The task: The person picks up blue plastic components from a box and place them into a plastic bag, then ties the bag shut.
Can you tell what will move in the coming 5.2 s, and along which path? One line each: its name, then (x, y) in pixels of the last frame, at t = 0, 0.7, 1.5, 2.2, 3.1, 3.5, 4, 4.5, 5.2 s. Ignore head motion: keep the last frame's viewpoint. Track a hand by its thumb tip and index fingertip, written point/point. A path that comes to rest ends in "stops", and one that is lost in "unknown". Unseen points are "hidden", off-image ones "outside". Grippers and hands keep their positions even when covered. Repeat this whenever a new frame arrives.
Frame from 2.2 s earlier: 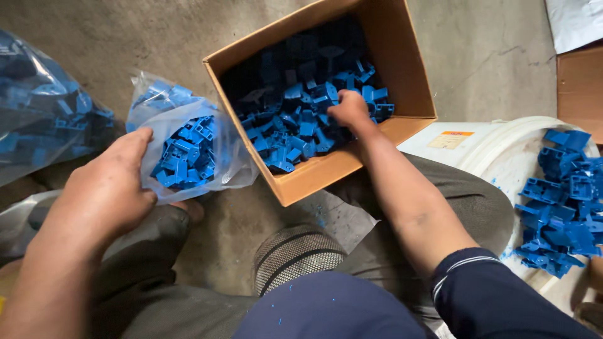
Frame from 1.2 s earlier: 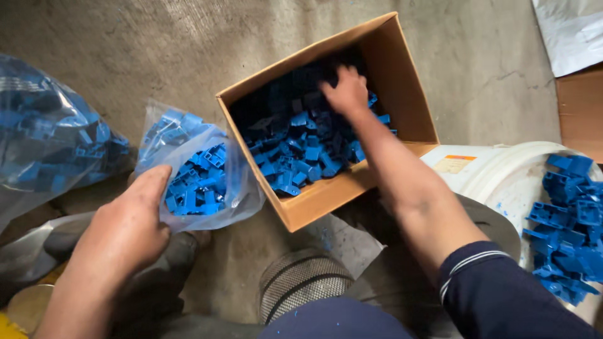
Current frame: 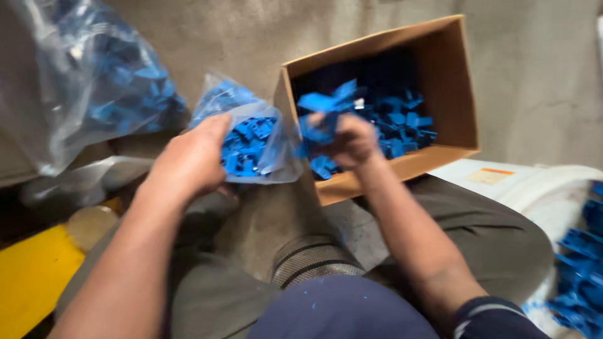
small clear plastic bag of blue parts: (243, 134) (251, 127) (249, 141) (255, 133) stops
handful of blue plastic components: hidden hidden hidden hidden (389, 119) (360, 140) (309, 139) hidden hidden
left hand: (218, 162)/(228, 115) (215, 165)/(223, 117) (212, 171)/(218, 124) (215, 171)/(219, 116) (217, 167)/(223, 116) (218, 168)/(226, 117) (230, 172)/(226, 115) (218, 164)/(223, 116) (224, 165)/(227, 114)
right hand: (327, 131)/(305, 130) (331, 113)/(337, 100) (302, 142)/(297, 124) (420, 127)/(418, 123) (394, 120)/(398, 114) (364, 133)/(366, 131) (315, 136)/(309, 134) (344, 122)/(349, 85) (349, 126)/(335, 83)

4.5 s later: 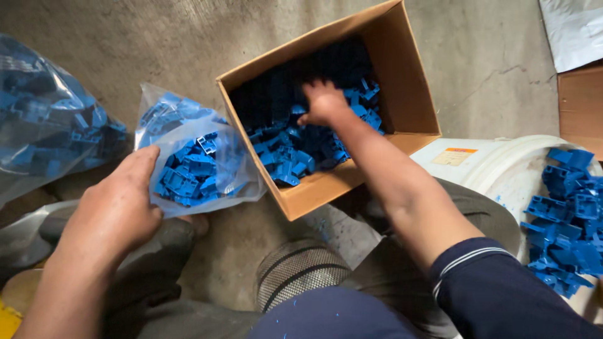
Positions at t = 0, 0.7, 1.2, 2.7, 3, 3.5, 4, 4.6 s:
handful of blue plastic components: hidden hidden hidden hidden hidden (337, 149) (324, 140) (320, 143)
left hand: (154, 202)/(152, 146) (161, 204)/(155, 144) (154, 203)/(156, 144) (158, 207)/(155, 149) (158, 208)/(155, 149) (161, 206)/(160, 148) (161, 195)/(160, 141) (160, 187)/(178, 150)
right hand: (301, 124)/(300, 84) (298, 138)/(276, 92) (271, 110)/(297, 74) (256, 146)/(249, 120) (346, 124)/(347, 112) (344, 149)/(342, 145) (325, 156)/(324, 139) (329, 146)/(324, 139)

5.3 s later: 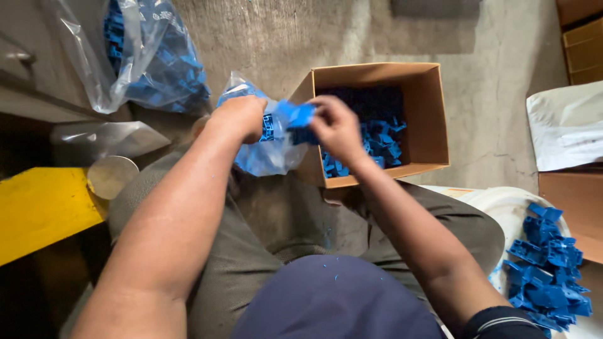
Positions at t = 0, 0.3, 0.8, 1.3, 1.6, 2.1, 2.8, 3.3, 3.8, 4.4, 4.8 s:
small clear plastic bag of blue parts: (262, 130) (255, 132) (259, 129) (246, 128) (252, 126) (251, 137) (244, 125) (265, 105) (216, 51) (217, 34) (233, 21)
left hand: (247, 131)/(259, 114) (247, 126)/(255, 105) (244, 133)/(254, 112) (238, 144)/(247, 123) (238, 139)/(241, 109) (254, 133)/(257, 109) (280, 149)/(279, 148) (269, 75)/(266, 84) outside (200, 9)/(195, 10) (277, 27)/outside
right hand: (308, 119)/(309, 102) (318, 156)/(317, 141) (279, 165)/(272, 145) (277, 136)/(273, 133) (290, 148)/(290, 149) (302, 151)/(301, 150) (298, 172)/(297, 157) (390, 163)/(391, 152) (378, 169)/(378, 153) (374, 177)/(379, 157) (371, 183)/(371, 168)

